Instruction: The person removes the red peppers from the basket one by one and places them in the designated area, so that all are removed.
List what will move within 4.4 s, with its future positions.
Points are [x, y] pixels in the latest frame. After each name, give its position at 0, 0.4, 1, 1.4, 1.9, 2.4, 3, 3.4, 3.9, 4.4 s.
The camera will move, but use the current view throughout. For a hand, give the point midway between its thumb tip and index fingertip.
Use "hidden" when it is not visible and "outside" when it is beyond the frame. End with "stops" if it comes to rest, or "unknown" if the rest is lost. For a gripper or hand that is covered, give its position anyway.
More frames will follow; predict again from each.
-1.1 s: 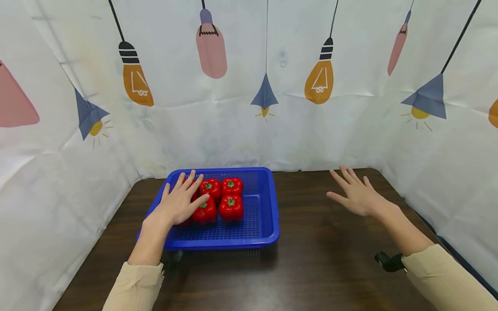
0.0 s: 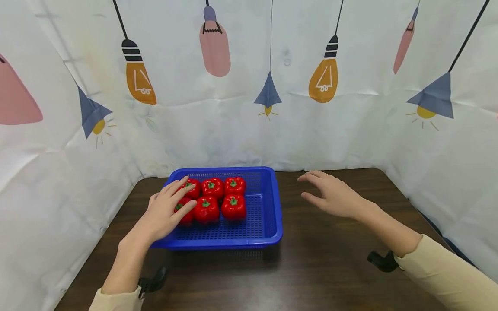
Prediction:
left hand: [186, 196] [174, 202] [157, 208] [150, 211] [149, 217] [150, 220] stops
right hand: [294, 190] [279, 191] [256, 200] [248, 209] [233, 209] [228, 211] [225, 210] [224, 211] [224, 214] [229, 214]

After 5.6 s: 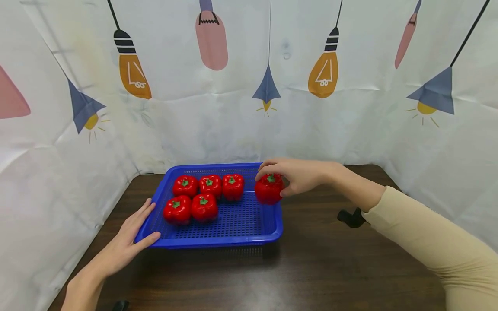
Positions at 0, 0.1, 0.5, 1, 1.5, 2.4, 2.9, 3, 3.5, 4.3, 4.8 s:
red bell pepper: [269, 188] [273, 186] [290, 178] [299, 181] [300, 186] [294, 188] stops
right hand: [261, 190] [265, 187] [282, 180] [292, 182] [292, 187] [287, 188] [287, 184] [287, 181] [277, 174] [243, 174] [227, 177]

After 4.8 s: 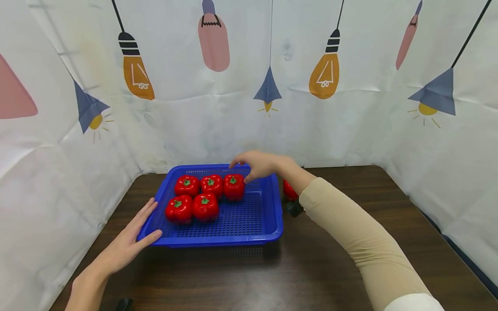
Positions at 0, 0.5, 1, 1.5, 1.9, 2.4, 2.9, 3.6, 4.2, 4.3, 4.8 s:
red bell pepper: [234, 187] [234, 187] [234, 187] [233, 188] [234, 189] [237, 187] [242, 182] [265, 170] [290, 165] [296, 165] [313, 166]
right hand: [228, 177] [224, 180] [223, 184] [223, 186] [224, 188] [226, 186] [234, 181] [258, 171] [285, 165] [291, 165] [309, 167]

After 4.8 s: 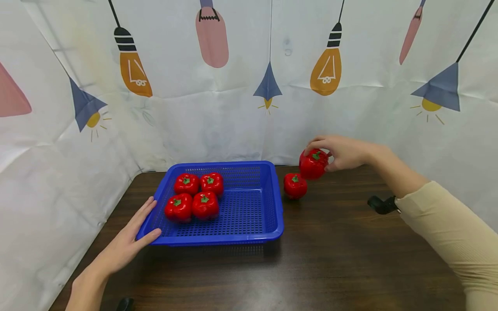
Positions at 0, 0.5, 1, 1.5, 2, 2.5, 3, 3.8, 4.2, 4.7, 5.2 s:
red bell pepper: [314, 164] [321, 174] [323, 181] [322, 182] [320, 184] stops
right hand: [310, 165] [317, 174] [317, 180] [314, 180] [313, 180] [312, 182] [311, 182] [303, 171] [284, 166] [254, 174] [223, 187]

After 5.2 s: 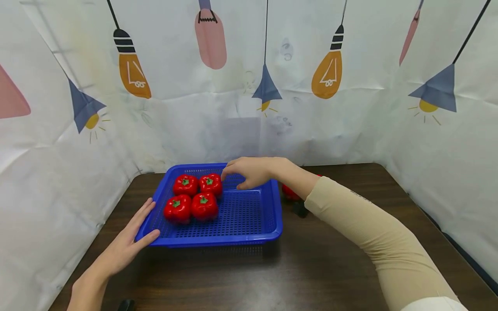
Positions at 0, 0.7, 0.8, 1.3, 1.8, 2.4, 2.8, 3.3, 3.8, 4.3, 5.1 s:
red bell pepper: [204, 206] [204, 206] [204, 206] [204, 207] [206, 208] [209, 210] [212, 209] [219, 207] [232, 199] [247, 187] [270, 179]
right hand: [221, 187] [200, 203] [199, 204] [195, 210] [194, 214] [196, 214] [199, 213] [206, 210] [220, 202] [236, 190] [262, 180]

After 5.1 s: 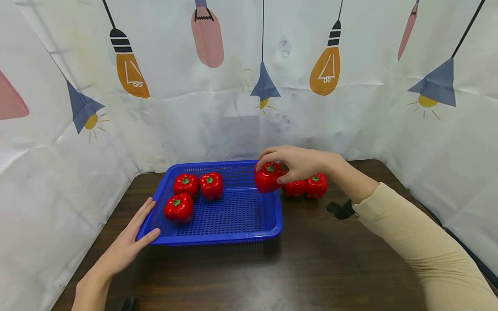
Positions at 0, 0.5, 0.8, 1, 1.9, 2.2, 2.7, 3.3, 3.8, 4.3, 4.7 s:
red bell pepper: [269, 177] [291, 172] [304, 170] [311, 170] [338, 170] [342, 173] [342, 178] [340, 183] stops
right hand: [261, 178] [283, 174] [298, 173] [304, 173] [334, 171] [337, 174] [337, 178] [333, 182] [332, 184] [332, 180] [325, 170]

